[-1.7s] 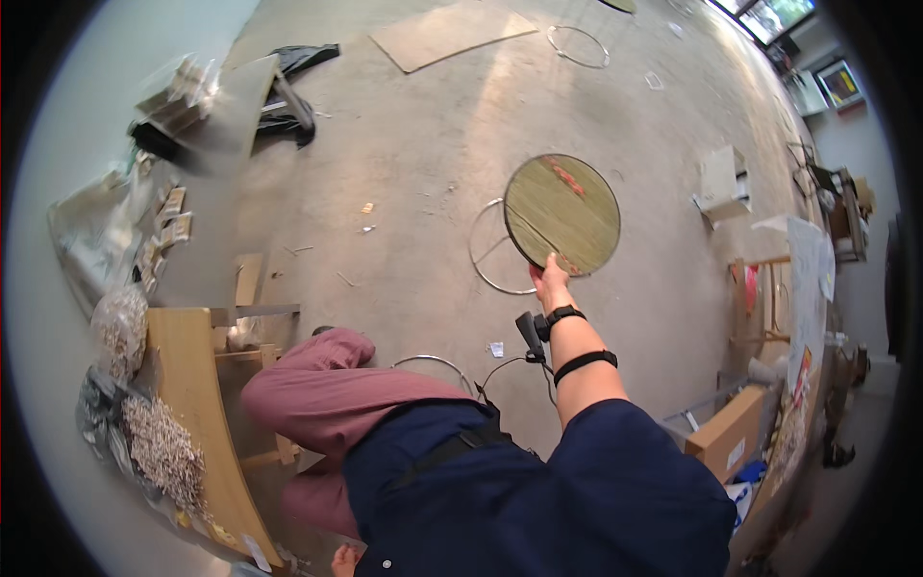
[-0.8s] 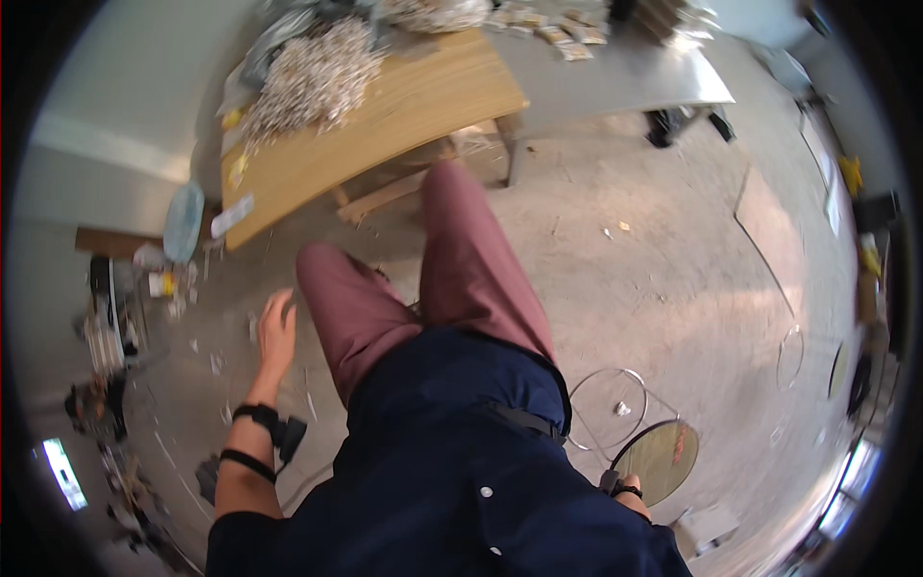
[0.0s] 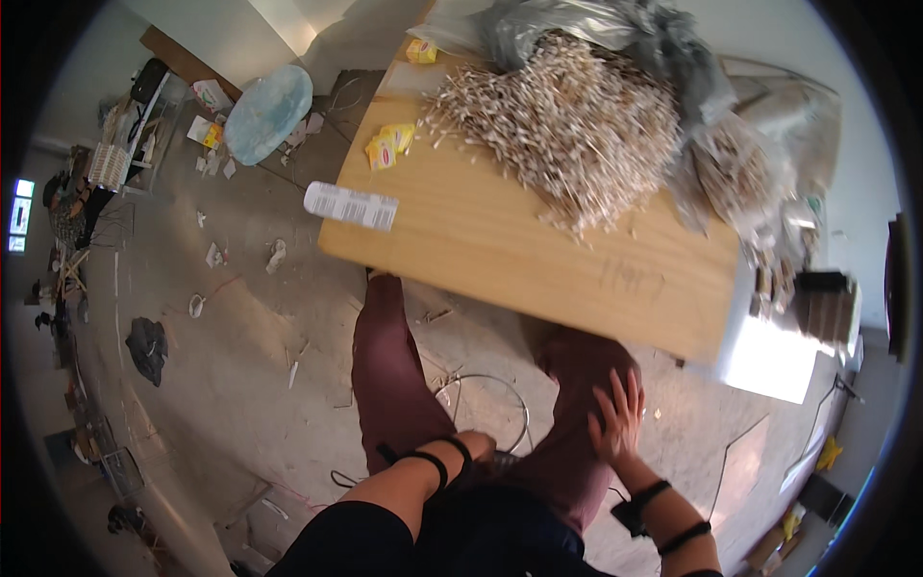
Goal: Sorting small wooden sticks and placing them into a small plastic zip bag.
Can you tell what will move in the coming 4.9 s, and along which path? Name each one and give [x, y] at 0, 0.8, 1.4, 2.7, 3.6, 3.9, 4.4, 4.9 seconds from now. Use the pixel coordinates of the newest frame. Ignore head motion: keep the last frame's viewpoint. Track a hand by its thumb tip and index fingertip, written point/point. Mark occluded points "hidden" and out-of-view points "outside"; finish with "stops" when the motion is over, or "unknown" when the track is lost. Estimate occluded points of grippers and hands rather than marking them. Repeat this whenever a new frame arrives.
checkered-seat stool with metal legs: [495, 456] [422, 383] [428, 352] [429, 369] [407, 398] [409, 396] [426, 404] [409, 377]
left hand: [491, 477]/[480, 460] [390, 395]/[387, 378] [422, 370]/[405, 347] [410, 373]/[393, 358] [401, 388]/[384, 376] [408, 388]/[392, 374] [424, 401]/[412, 385] [403, 385]/[391, 363]
right hand: [592, 419]/[598, 391] [553, 359]/[565, 339] [496, 349]/[527, 317] [450, 373]/[456, 354] [406, 382]/[435, 393] [412, 381]/[441, 390] [432, 401]/[452, 411] [408, 381]/[423, 380]

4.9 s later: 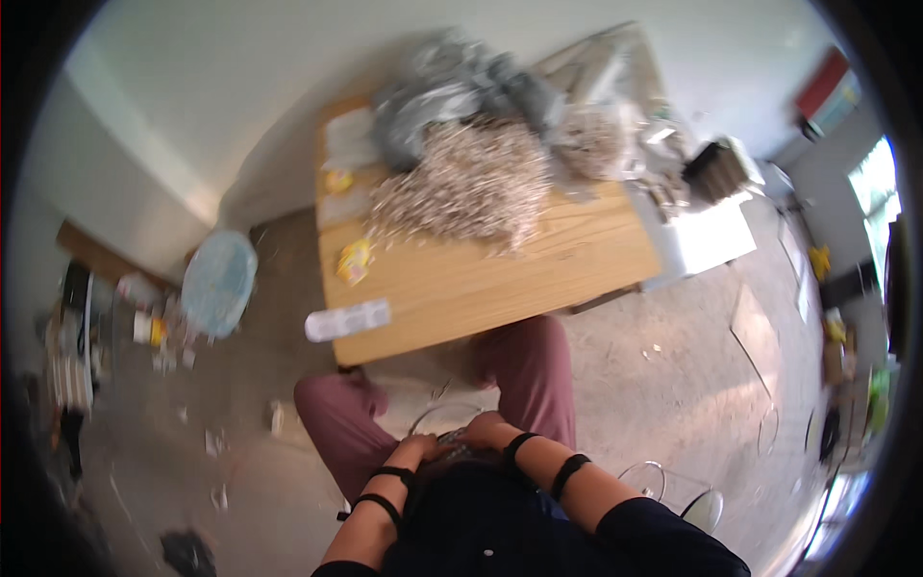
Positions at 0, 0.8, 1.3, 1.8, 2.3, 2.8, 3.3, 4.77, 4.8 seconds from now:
small clear plastic zip bag: [343, 208] [343, 208] [343, 208] [341, 210] [343, 184] [361, 328] [345, 376] [381, 366] [378, 364]
left hand: [455, 450]/[432, 443] [362, 441]/[368, 432] [371, 405]/[367, 394] [383, 405]/[383, 394] [384, 400]/[383, 389] [349, 342]/[360, 335] [324, 360]/[329, 355] [391, 382]/[393, 373] [392, 383]/[392, 373]
right hand: [457, 442]/[467, 437] [465, 406]/[469, 403] [428, 323]/[423, 318] [356, 212]/[355, 208] [354, 205]/[357, 203] [384, 363]/[371, 348] [372, 374]/[374, 370] [414, 362]/[415, 360] [415, 362]/[417, 360]

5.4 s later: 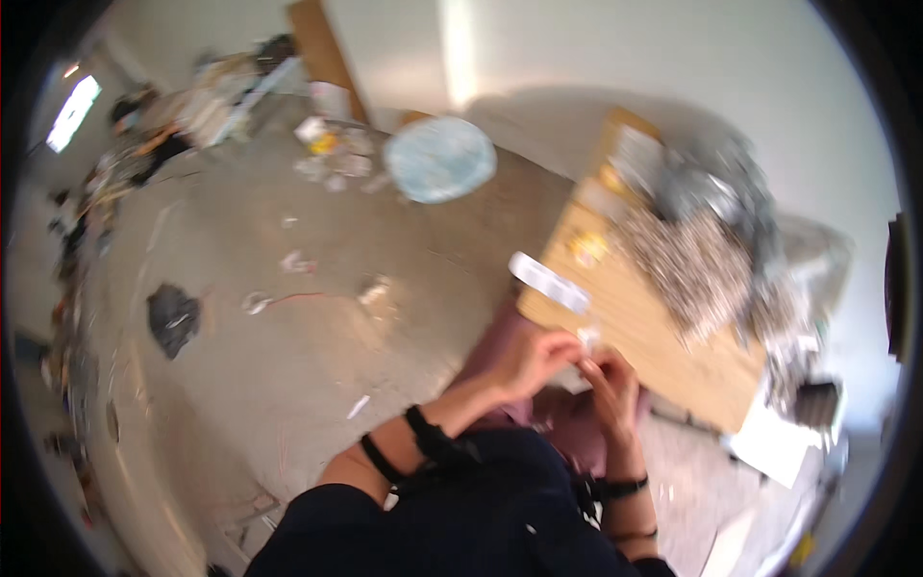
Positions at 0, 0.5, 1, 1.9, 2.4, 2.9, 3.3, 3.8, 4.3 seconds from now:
small clear plastic zip bag: [587, 342] [582, 347] [572, 330] [494, 254] [501, 244] [498, 260] [519, 264] [522, 261] [524, 281]
left hand: [578, 354]/[576, 351] [565, 352]/[561, 352] [550, 330]/[548, 328] [494, 267]/[490, 261] [512, 266]/[512, 260] [490, 273]/[471, 254] [499, 297]/[494, 290] [458, 300]/[447, 306] [515, 286]/[506, 285]
right hand: [581, 362]/[583, 365] [587, 355]/[597, 356] [573, 342]/[584, 334] [533, 324]/[544, 295] [547, 315]/[557, 284] [512, 266]/[514, 254] [539, 283]/[534, 267] [539, 271]/[540, 256] [568, 272]/[570, 263]

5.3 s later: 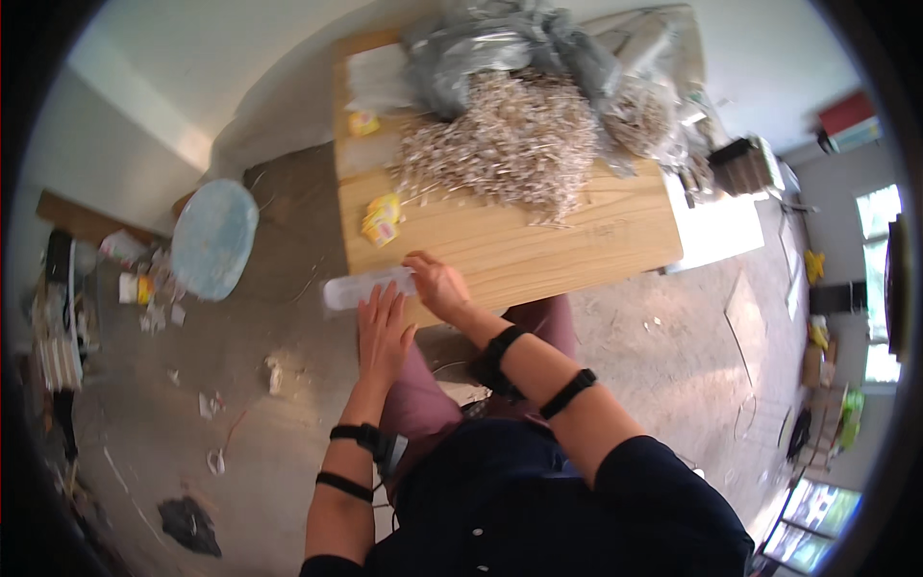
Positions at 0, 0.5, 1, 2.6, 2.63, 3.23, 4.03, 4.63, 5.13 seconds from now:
left hand: [411, 327]/[402, 294] [434, 338]/[428, 297] [435, 343]/[424, 297] [471, 202]/[473, 189] [473, 201]/[474, 189] [475, 227]/[490, 195] [387, 392]/[383, 367] [444, 372]/[452, 350] [411, 370]/[415, 356]
right hand: [415, 274]/[405, 264] [518, 195]/[516, 148] [544, 143]/[535, 129] [542, 164]/[533, 143] [539, 164]/[530, 143] [535, 180]/[531, 149] [569, 401]/[585, 383] [567, 476]/[591, 469] [641, 399]/[632, 391]

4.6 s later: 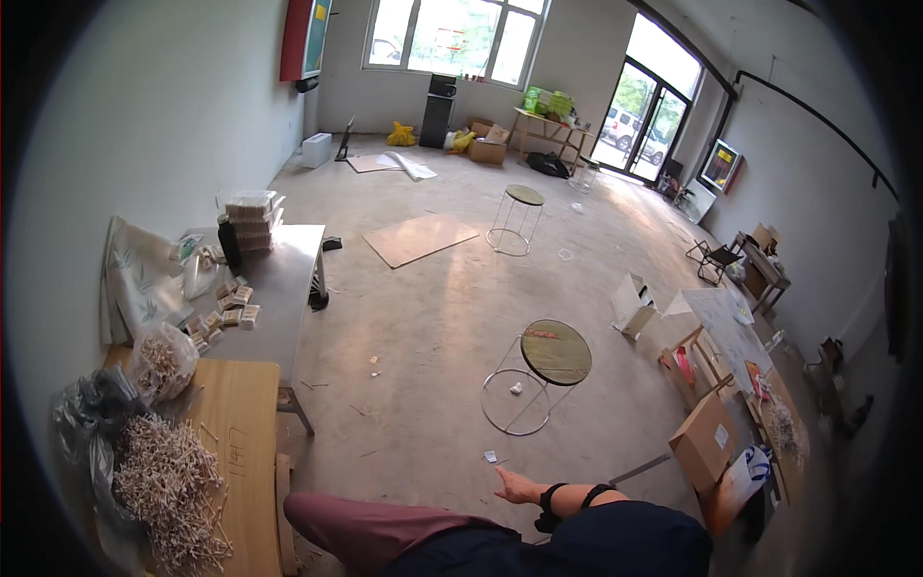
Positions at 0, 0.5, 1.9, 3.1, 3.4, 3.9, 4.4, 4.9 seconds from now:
left hand: outside outside outside outside outside outside outside/[259, 576] outside/[261, 576]
right hand: [492, 494]/[492, 466] [400, 440]/[394, 443] [236, 562]/[236, 560] [252, 567]/[247, 559] [253, 561]/[252, 557] [259, 566]/[258, 565] [248, 564]/[248, 559] [248, 536]/[246, 533]

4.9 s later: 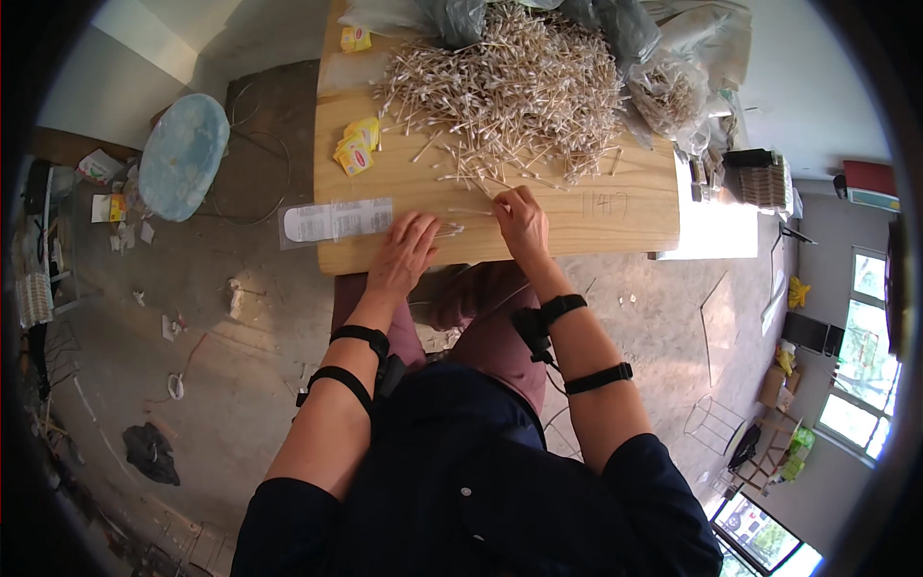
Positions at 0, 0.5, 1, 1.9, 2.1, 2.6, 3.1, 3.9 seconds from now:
right hand: [493, 204]/[496, 201] [476, 221]/[478, 216] [474, 198]/[479, 197] [460, 212]/[460, 210] [451, 213]/[454, 210] [458, 198]/[464, 195] [450, 194]/[456, 194] [455, 189]/[465, 189]

